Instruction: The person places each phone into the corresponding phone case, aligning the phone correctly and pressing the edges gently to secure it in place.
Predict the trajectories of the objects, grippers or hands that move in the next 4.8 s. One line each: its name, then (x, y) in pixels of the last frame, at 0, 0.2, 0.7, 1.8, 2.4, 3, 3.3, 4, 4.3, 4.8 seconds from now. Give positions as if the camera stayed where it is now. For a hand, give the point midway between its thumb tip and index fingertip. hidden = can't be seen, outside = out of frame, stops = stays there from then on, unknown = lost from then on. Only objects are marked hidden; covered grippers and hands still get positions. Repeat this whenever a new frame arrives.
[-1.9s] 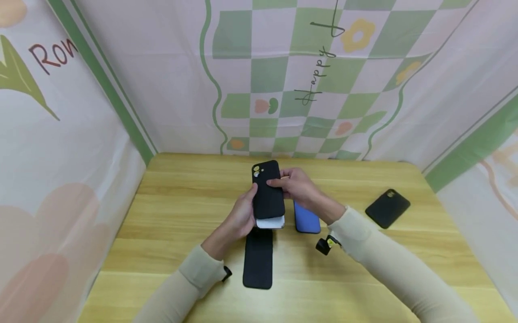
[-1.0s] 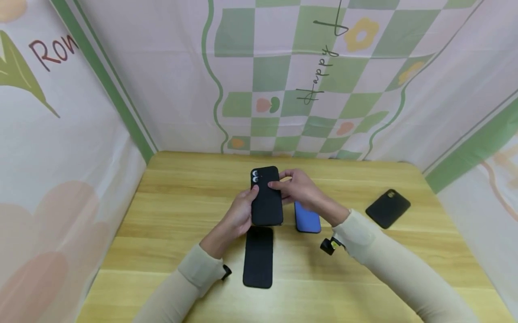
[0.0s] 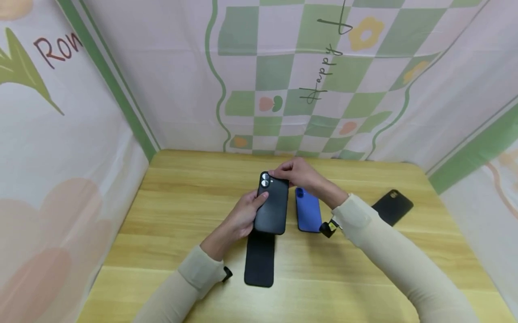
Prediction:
white phone: (272, 204) (273, 204) (271, 202) (274, 204) (273, 201) (263, 189) (263, 188) (264, 199) (270, 206) (263, 193)
black phone case: (272, 203) (273, 203) (271, 202) (274, 204) (273, 201) (263, 189) (263, 188) (264, 199) (270, 206) (263, 193)
left hand: (282, 191) (283, 191) (281, 190) (284, 194) (280, 193) (270, 185) (269, 183) (268, 186) (269, 187) (257, 176)
right hand: (281, 176) (282, 176) (287, 177) (290, 178) (288, 177) (284, 188) (284, 191) (287, 200) (289, 204) (292, 195)

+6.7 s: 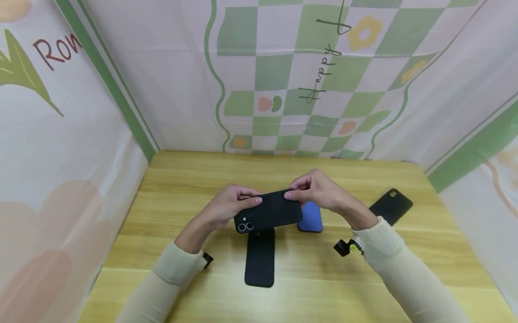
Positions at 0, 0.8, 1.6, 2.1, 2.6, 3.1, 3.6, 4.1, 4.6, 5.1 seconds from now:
white phone: (269, 212) (263, 196) (264, 196) (264, 196) (264, 193) (263, 190) (268, 212) (266, 196) (261, 187) (255, 192)
black phone case: (269, 212) (263, 196) (264, 196) (264, 196) (264, 193) (263, 190) (268, 212) (266, 196) (261, 187) (255, 192)
left hand: (273, 199) (264, 186) (265, 186) (264, 186) (263, 184) (260, 185) (270, 203) (263, 188) (264, 189) (259, 192)
right hand: (296, 196) (296, 198) (296, 198) (295, 197) (295, 194) (296, 195) (285, 204) (285, 195) (279, 190) (274, 197)

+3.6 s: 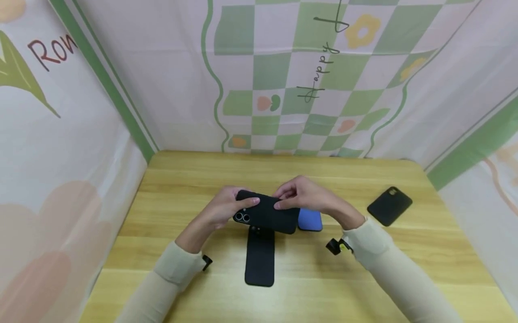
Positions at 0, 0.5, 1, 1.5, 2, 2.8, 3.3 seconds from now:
white phone: (267, 212) (265, 195) (260, 186) (254, 191) (250, 193) (247, 196) (246, 197)
black phone case: (267, 212) (265, 195) (260, 186) (254, 191) (250, 193) (247, 196) (246, 197)
left hand: (269, 202) (262, 187) (263, 189) (258, 192) (255, 194) (252, 198) (251, 184)
right hand: (285, 204) (284, 194) (279, 189) (273, 196) (268, 199) (267, 201) (272, 196)

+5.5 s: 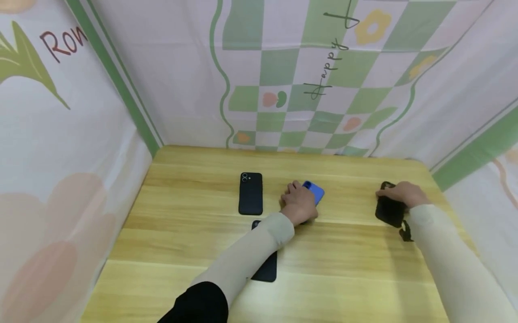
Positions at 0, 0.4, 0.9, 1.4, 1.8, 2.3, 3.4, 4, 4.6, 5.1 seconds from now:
blue phone: (306, 201) (307, 201) (307, 202) (309, 197) (302, 187) (292, 185) stops
black phone case: (391, 205) (394, 200) (394, 196) (390, 193) (382, 184) (349, 168) (299, 168) (293, 175) (293, 180) (292, 182)
left hand: (319, 202) (316, 202) (315, 203) (317, 193) (315, 182) (302, 177) (292, 164) (293, 166) (296, 169) (295, 171)
right hand: (402, 195) (404, 193) (404, 188) (401, 184) (393, 177) (358, 160) (307, 157) (301, 165) (302, 171) (302, 172)

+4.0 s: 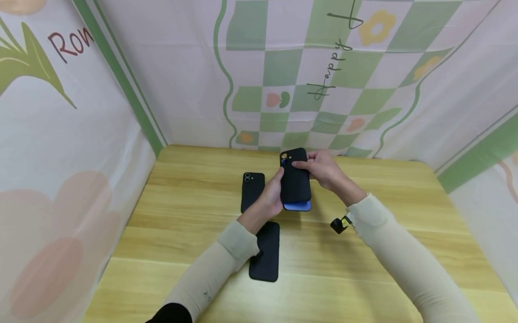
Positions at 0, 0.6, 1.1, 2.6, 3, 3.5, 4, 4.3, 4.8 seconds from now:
blue phone: (296, 187) (296, 186) (295, 186) (296, 188) (297, 186) (301, 190) (299, 188) (295, 183) (291, 177)
black phone case: (295, 176) (295, 181) (295, 183) (296, 187) (297, 186) (301, 190) (299, 188) (295, 183) (291, 177)
left hand: (296, 166) (299, 170) (298, 171) (302, 174) (304, 174) (306, 179) (305, 178) (300, 174) (295, 168)
right hand: (304, 166) (305, 171) (304, 172) (311, 165) (313, 165) (314, 166) (313, 166) (311, 171) (311, 181)

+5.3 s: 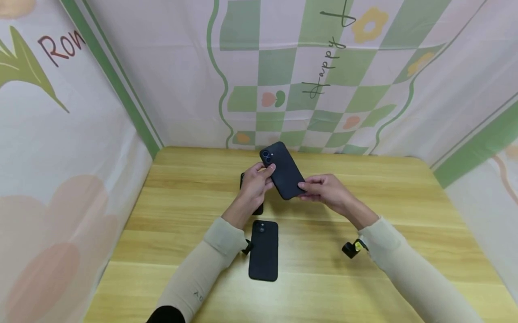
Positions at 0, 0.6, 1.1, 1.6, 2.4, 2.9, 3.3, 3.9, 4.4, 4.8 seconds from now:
blue phone: (283, 170) (285, 171) (289, 175) (293, 185) (294, 182) (291, 178) (289, 175) (290, 176) (289, 175) (290, 170)
black phone case: (283, 170) (285, 171) (289, 175) (293, 185) (294, 182) (291, 178) (289, 175) (290, 176) (289, 175) (290, 170)
left hand: (286, 164) (287, 166) (289, 170) (291, 173) (293, 175) (288, 170) (287, 169) (286, 169) (286, 167) (291, 171)
right hand: (310, 186) (314, 186) (320, 186) (326, 190) (326, 175) (327, 178) (324, 183) (324, 187) stops

